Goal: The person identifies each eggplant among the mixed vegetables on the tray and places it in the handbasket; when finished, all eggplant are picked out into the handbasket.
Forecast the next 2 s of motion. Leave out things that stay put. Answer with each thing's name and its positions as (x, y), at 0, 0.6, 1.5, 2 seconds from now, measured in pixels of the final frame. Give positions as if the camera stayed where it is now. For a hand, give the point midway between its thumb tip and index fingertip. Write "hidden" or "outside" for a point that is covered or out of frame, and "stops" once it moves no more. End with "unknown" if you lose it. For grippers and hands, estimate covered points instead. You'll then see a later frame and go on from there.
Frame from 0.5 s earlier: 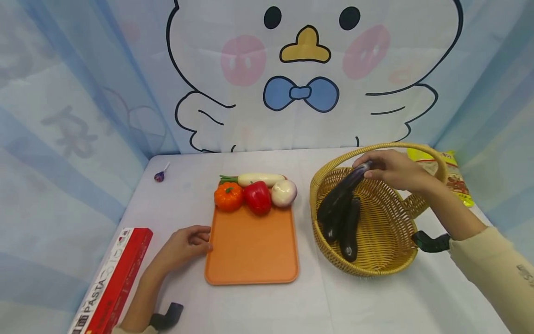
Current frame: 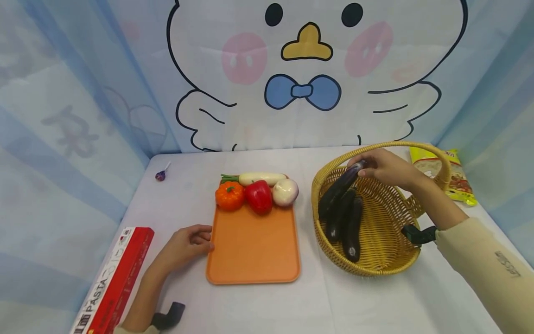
dark purple eggplant: (338, 190) (338, 195) (337, 203) (337, 208)
right hand: (353, 171) (353, 175) (352, 181) (349, 184)

